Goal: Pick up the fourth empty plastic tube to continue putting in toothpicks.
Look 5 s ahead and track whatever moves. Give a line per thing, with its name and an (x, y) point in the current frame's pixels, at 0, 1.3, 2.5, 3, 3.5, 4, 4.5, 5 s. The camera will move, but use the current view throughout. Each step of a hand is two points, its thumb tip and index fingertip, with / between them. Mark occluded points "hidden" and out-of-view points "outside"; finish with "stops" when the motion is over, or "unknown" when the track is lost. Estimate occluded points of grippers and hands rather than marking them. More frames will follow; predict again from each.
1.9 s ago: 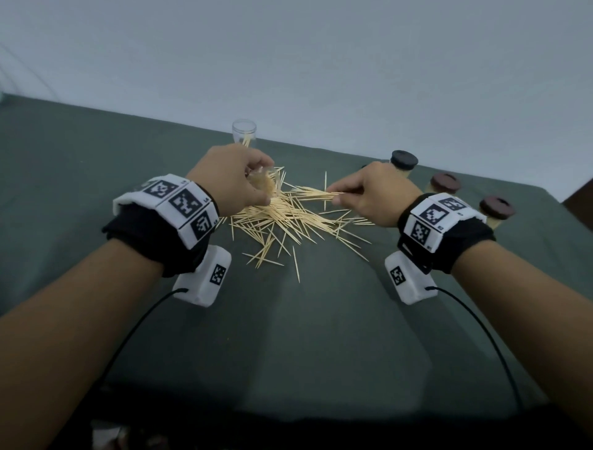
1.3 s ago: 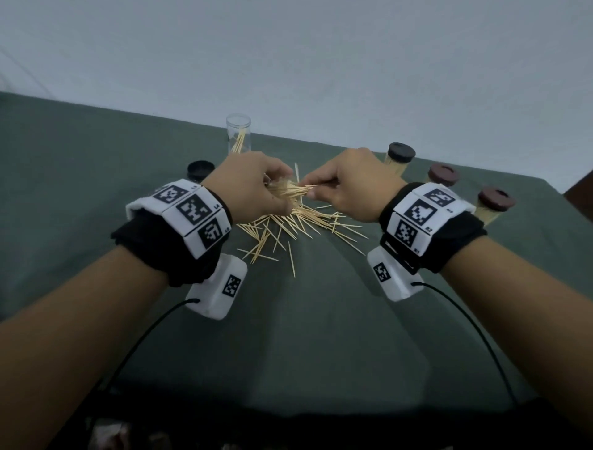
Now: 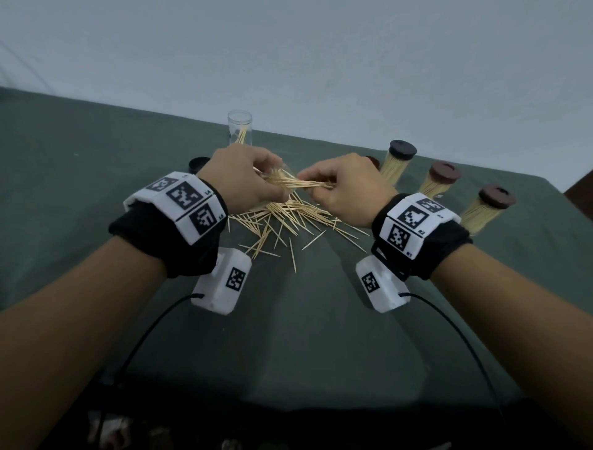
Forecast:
clear plastic toothpick tube: (276, 180) (289, 191) (285, 195) (282, 190) (287, 196) (280, 190) (283, 180) (279, 177)
left hand: (293, 196)/(286, 167) (307, 204)/(305, 176) (308, 200)/(297, 170) (302, 183)/(289, 160) (306, 199)/(300, 169) (299, 189)/(292, 160) (299, 186)/(293, 155) (293, 184)/(288, 151)
right hand: (311, 187)/(296, 179) (312, 183)/(296, 175) (323, 167)/(307, 165) (322, 166)/(293, 151) (315, 175)/(300, 175) (325, 187)/(280, 173) (333, 177)/(298, 167) (329, 171)/(291, 155)

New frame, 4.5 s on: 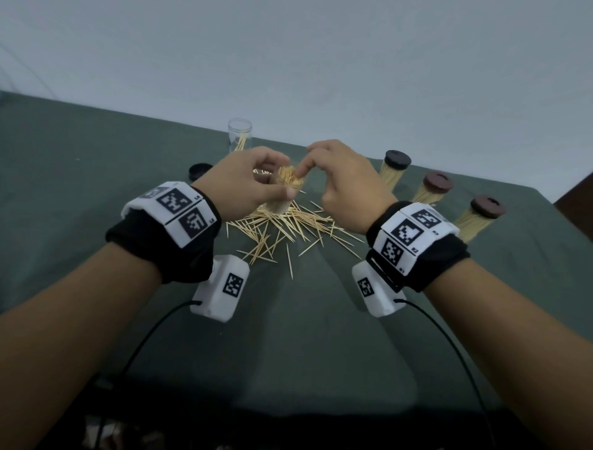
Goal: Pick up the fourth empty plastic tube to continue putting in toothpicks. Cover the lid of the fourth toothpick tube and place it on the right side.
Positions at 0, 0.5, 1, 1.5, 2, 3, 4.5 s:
clear plastic toothpick tube: (282, 188) (277, 185) (200, 150) (151, 148) (161, 147) (286, 204) (323, 216)
round black lid: (199, 172) (199, 172) (199, 172) (194, 171) (204, 158) (314, 179) (325, 184)
left hand: (297, 194)/(291, 164) (291, 192)/(287, 160) (221, 150)/(210, 125) (171, 145)/(158, 126) (183, 142)/(168, 125) (309, 204)/(297, 178) (316, 253)/(315, 183)
right hand: (329, 186)/(297, 176) (326, 180)/(290, 164) (253, 130)/(239, 123) (188, 176)/(199, 171) (204, 166)/(205, 149) (318, 202)/(322, 177) (320, 255)/(330, 184)

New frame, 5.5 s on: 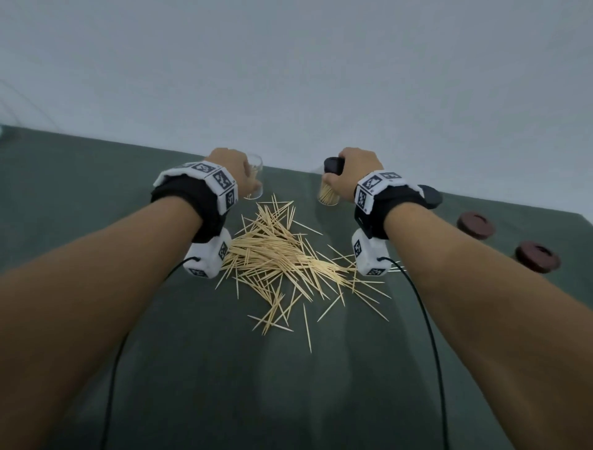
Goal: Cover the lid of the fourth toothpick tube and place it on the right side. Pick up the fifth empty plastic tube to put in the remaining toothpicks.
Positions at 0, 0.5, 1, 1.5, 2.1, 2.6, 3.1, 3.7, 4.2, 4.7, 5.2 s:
clear plastic toothpick tube: (253, 176) (229, 172) (198, 193) (203, 204) (212, 208) (222, 218) (235, 223) (265, 231) (280, 230) (279, 233) (276, 236)
pile of loose toothpicks: (280, 255) (280, 255) (261, 262) (274, 284) (261, 307) (274, 305) (303, 278) (300, 312) stops
left hand: (262, 184)/(248, 179) (239, 176)/(214, 152) (205, 199)/(184, 165) (209, 212)/(192, 180) (216, 215)/(200, 183) (226, 226)/(211, 192) (238, 231)/(226, 195) (275, 244)/(262, 207) (289, 250)/(283, 209) (287, 256)/(283, 214) (283, 257)/(284, 216)
right hand: (324, 176)/(340, 170) (296, 151)/(295, 152) (227, 232)/(246, 220) (259, 252)/(266, 239) (240, 341)/(242, 298) (266, 317)/(252, 307) (283, 226)/(289, 219) (310, 277)/(315, 264) (327, 306)/(321, 230) (330, 280)/(315, 262) (331, 283)/(320, 263)

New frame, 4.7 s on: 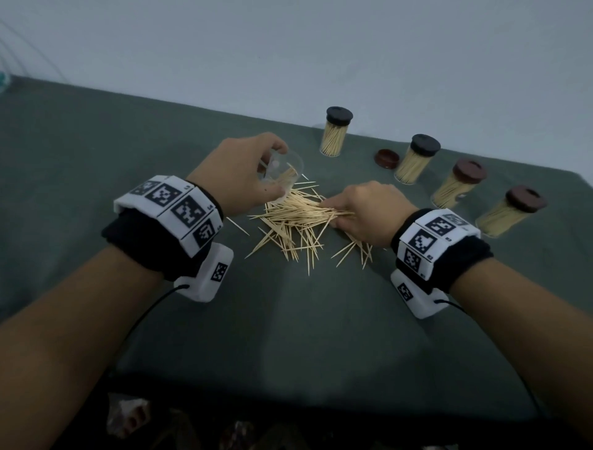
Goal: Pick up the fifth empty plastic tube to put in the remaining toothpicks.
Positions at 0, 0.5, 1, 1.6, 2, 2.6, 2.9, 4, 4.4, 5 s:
clear plastic toothpick tube: (282, 174) (280, 176) (274, 179) (278, 189) (289, 185) (298, 187) (296, 186) (305, 192) (308, 193) (309, 194)
pile of loose toothpicks: (298, 221) (298, 221) (298, 221) (298, 221) (298, 221) (298, 221) (298, 221) (298, 221) (298, 221) (320, 233)
small bunch of toothpicks: (317, 212) (321, 212) (327, 199) (325, 187) (317, 185) (317, 187) (313, 188) (313, 196) hidden hidden
left hand: (290, 190)/(286, 152) (286, 191)/(286, 155) (277, 196)/(287, 159) (271, 198)/(295, 166) (298, 204)/(311, 164) (307, 210)/(320, 167) (305, 205)/(314, 163) (318, 210)/(323, 168) stops
right hand: (329, 218)/(315, 204) (330, 222)/(320, 205) (339, 204)/(333, 195) (338, 191)/(329, 184) (326, 187)/(317, 179) (318, 193)/(310, 180) (320, 189)/(318, 164) (332, 177)/(328, 165) (394, 276)/(375, 204) (344, 245)/(344, 202)

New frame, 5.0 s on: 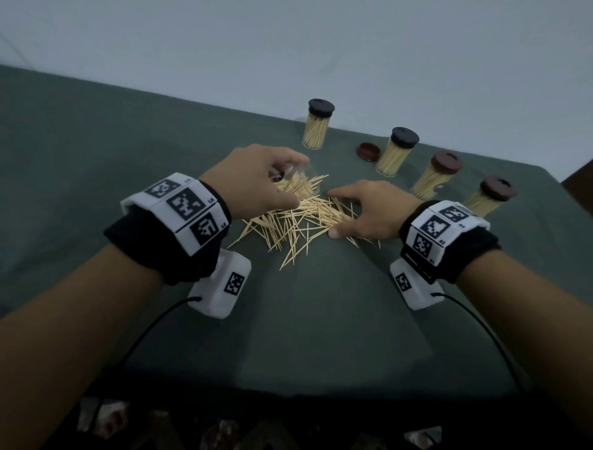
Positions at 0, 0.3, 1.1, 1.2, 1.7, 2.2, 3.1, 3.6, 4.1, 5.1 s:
clear plastic toothpick tube: (292, 182) (287, 180) (290, 178) (290, 176) (287, 173) (272, 172) (290, 184) (290, 182) (293, 181) (303, 179)
pile of loose toothpicks: (303, 219) (293, 216) (299, 216) (299, 216) (286, 215) (293, 219) stops
small bunch of toothpicks: hidden hidden hidden hidden (314, 207) (315, 203) (308, 188) (299, 186) (299, 184) (307, 182)
left hand: (302, 201)/(310, 159) (297, 199)/(306, 159) (298, 197)/(307, 155) (298, 197)/(306, 155) (293, 193)/(302, 151) (277, 192)/(287, 150) (297, 201)/(310, 171) (298, 201)/(308, 167) (297, 199)/(309, 169) (310, 196)/(314, 165)
right hand: (328, 234)/(328, 192) (330, 217)/(316, 199) (349, 213)/(330, 182) (357, 233)/(331, 184) (326, 215)/(311, 194) (335, 204)/(322, 201) (320, 190)/(308, 181) (318, 188)/(301, 179) (319, 184)/(312, 189) (319, 173)/(311, 161)

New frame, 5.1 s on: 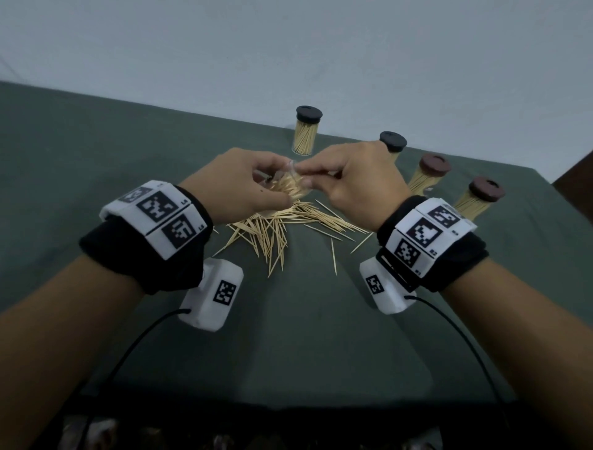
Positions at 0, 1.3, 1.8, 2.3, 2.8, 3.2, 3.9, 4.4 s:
clear plastic toothpick tube: (288, 184) (289, 188) (283, 184) (277, 178) (255, 166) (264, 172) stops
pile of loose toothpicks: (281, 224) (281, 224) (281, 224) (281, 224) (252, 212) (269, 213) stops
left hand: (295, 201)/(299, 169) (294, 203)/(298, 169) (291, 201)/(291, 165) (282, 194)/(284, 158) (266, 183)/(261, 148) (273, 189)/(270, 153) stops
right hand: (304, 177)/(295, 165) (362, 248)/(373, 217) (333, 228)/(330, 214) (314, 222)/(318, 225) (266, 238)/(277, 230) (307, 228)/(311, 227) (307, 237)/(295, 202) (303, 243)/(300, 206)

